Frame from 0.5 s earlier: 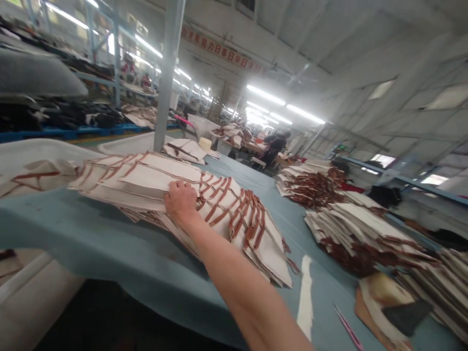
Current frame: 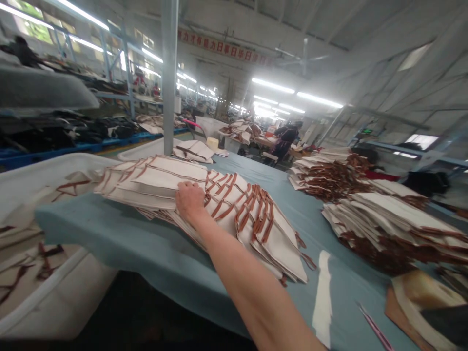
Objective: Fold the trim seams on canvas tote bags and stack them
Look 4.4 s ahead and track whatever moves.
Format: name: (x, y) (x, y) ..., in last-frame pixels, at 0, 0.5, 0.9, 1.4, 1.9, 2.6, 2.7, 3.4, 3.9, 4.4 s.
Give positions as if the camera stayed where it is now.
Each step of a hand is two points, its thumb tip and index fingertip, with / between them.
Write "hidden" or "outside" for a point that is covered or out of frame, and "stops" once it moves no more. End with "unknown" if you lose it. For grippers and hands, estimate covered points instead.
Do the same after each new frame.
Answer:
cream canvas bag with brown trim: (173, 176) (197, 128) (214, 132) (283, 148) (297, 257) outside outside outside outside hidden
right hand: (174, 195)/(179, 190) (228, 123)/(223, 134) (256, 113)/(253, 128) (333, 118)/(341, 156) unknown

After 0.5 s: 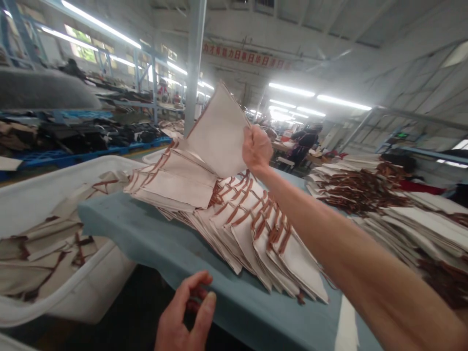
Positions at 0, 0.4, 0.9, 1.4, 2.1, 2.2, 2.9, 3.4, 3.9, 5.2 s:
cream canvas bag with brown trim: (218, 135) (236, 139) (310, 157) (325, 275) outside outside outside hidden hidden hidden
left hand: (207, 289)/(204, 273) (204, 197)/(197, 181) (203, 169)/(199, 160) (239, 211)/(248, 223) outside outside unknown
right hand: (249, 130)/(243, 140) (279, 120)/(275, 134) (371, 127)/(378, 168) unknown

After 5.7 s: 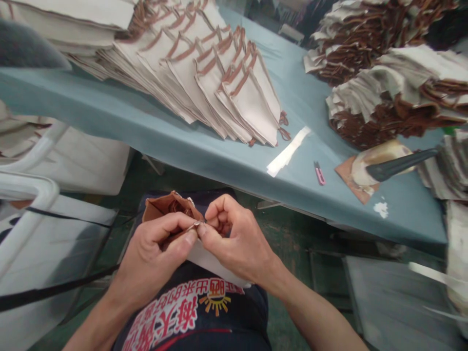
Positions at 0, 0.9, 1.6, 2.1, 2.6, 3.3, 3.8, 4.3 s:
cream canvas bag with brown trim: (197, 247) (159, 246) (183, 241) (186, 235) (190, 232) (206, 238) (229, 225) (246, 215)
left hand: (192, 231)/(198, 244) (167, 234)/(162, 262) (168, 219)/(174, 238) (179, 217)/(179, 241) (188, 214)/(193, 244) unknown
right hand: (198, 230)/(207, 224) (170, 253)/(177, 246) (204, 248)/(194, 235) (212, 243)/(211, 249) (209, 249)/(211, 252) (219, 254)/(228, 248) unknown

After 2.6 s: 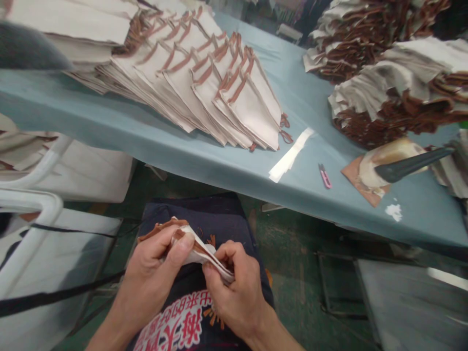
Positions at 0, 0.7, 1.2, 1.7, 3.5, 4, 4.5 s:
cream canvas bag with brown trim: (192, 249) (208, 254) (231, 238) (249, 226) (221, 191) (229, 204) (254, 235)
white fabric strip: (291, 155) (291, 155) (291, 155) (291, 155) hidden (338, 67) (268, 151)
right hand: (212, 265)/(213, 269) (222, 271)/(231, 264) unknown

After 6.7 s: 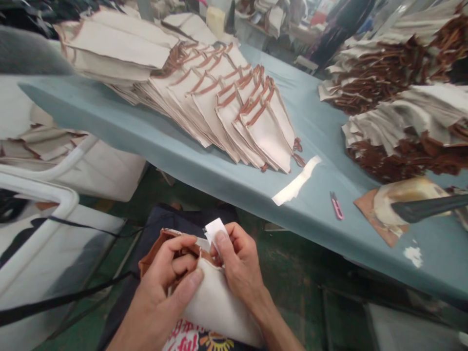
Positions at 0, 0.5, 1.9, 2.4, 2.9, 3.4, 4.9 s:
cream canvas bag with brown trim: (205, 297) (197, 310) (193, 263) (196, 267) (197, 266) (196, 262) (185, 278)
white fabric strip: (215, 232) (206, 245) (214, 248) (210, 252) (207, 254) (206, 252) (202, 275)
left hand: (200, 264)/(193, 248) (192, 275)/(194, 294) (202, 247)/(217, 249) (200, 249)/(213, 256) (196, 252)/(204, 263) (200, 255)/(204, 258) (195, 261)/(177, 289)
right hand: (214, 231)/(214, 248) (207, 248)/(205, 261) (219, 241)/(219, 254) (209, 247)/(218, 264) (203, 251)/(215, 259) (203, 248)/(215, 259) (202, 281)/(213, 295)

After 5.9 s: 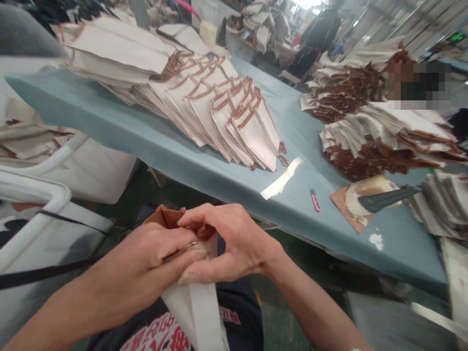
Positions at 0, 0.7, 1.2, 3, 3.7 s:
cream canvas bag with brown trim: (186, 288) (195, 273) (193, 272) (191, 277) (205, 292)
white fabric strip: (205, 307) (206, 292) (204, 293) (206, 305) (212, 314)
left hand: (200, 248)/(171, 276) (196, 241)/(199, 249) (196, 242)/(197, 246) unknown
right hand: (168, 281)/(171, 236) (203, 248)/(214, 251) (199, 245)/(207, 254) (214, 250)/(202, 263) (204, 272)/(210, 278)

